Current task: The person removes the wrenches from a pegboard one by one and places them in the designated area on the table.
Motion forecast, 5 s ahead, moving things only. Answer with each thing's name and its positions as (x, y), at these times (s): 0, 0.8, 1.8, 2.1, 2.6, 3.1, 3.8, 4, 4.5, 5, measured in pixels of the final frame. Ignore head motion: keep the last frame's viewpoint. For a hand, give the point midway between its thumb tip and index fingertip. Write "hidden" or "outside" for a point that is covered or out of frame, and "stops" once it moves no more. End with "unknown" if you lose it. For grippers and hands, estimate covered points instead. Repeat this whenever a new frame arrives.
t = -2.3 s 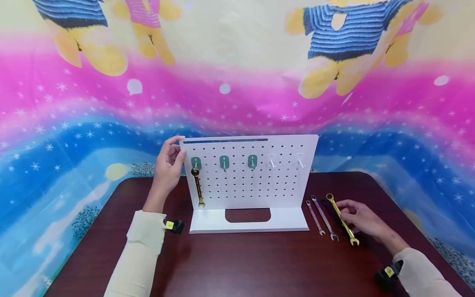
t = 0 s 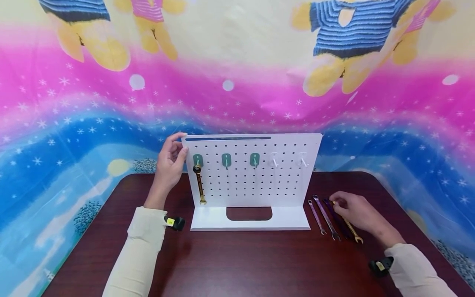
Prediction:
gold combination wrench: (200, 185) (200, 185) (200, 185) (200, 185) (198, 190) (201, 195) (199, 196) (199, 197) (203, 197) (222, 207)
right hand: (334, 205) (244, 212) (209, 193) (205, 193) (200, 196) (201, 198) (200, 196) (200, 196) (205, 196) (223, 206)

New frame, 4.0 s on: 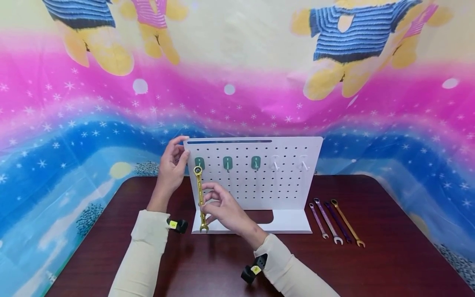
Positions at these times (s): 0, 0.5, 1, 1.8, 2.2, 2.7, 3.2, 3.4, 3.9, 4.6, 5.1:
gold combination wrench: (201, 199) (205, 199) (223, 209) (277, 226) (303, 232) (326, 221) (344, 218) (348, 219) (353, 221) (357, 221) (357, 222)
right hand: (202, 198) (206, 198) (225, 208) (279, 225) (305, 229) (326, 218) (344, 214) (348, 215) (353, 217) stops

